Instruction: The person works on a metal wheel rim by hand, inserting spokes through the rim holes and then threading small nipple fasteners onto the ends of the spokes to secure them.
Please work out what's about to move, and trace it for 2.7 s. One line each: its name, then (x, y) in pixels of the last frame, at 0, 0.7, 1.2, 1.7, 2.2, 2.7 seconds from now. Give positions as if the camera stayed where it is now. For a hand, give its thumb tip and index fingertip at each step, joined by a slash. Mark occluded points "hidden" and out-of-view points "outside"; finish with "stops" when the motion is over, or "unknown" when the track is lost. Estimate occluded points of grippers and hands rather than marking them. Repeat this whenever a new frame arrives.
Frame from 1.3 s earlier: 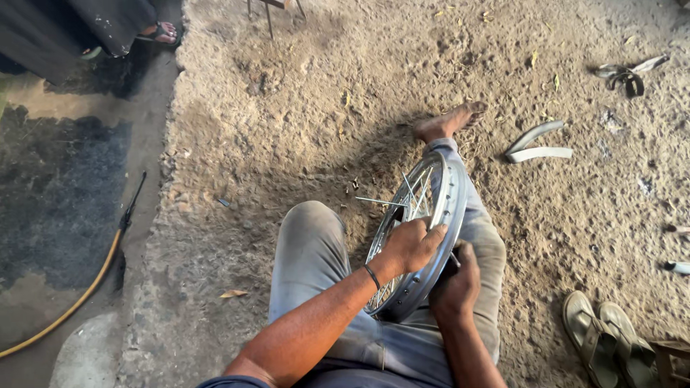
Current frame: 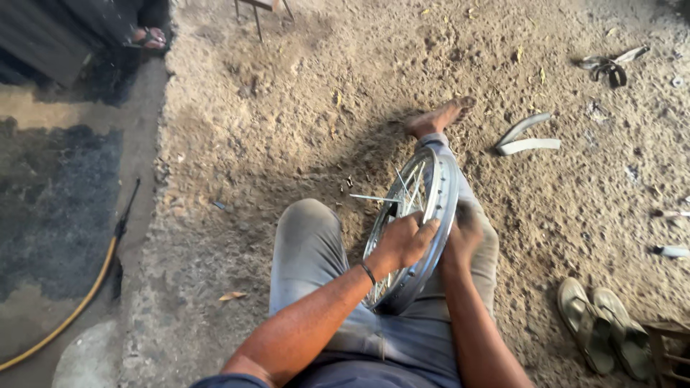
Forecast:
dark-handled screwdriver: hidden hidden hidden hidden (437, 262) (453, 250)
right hand: (449, 210)/(452, 203) (456, 250)/(444, 237) (463, 194)/(453, 186) (453, 216)/(448, 206) (443, 241)/(443, 238) (457, 225)/(451, 222)

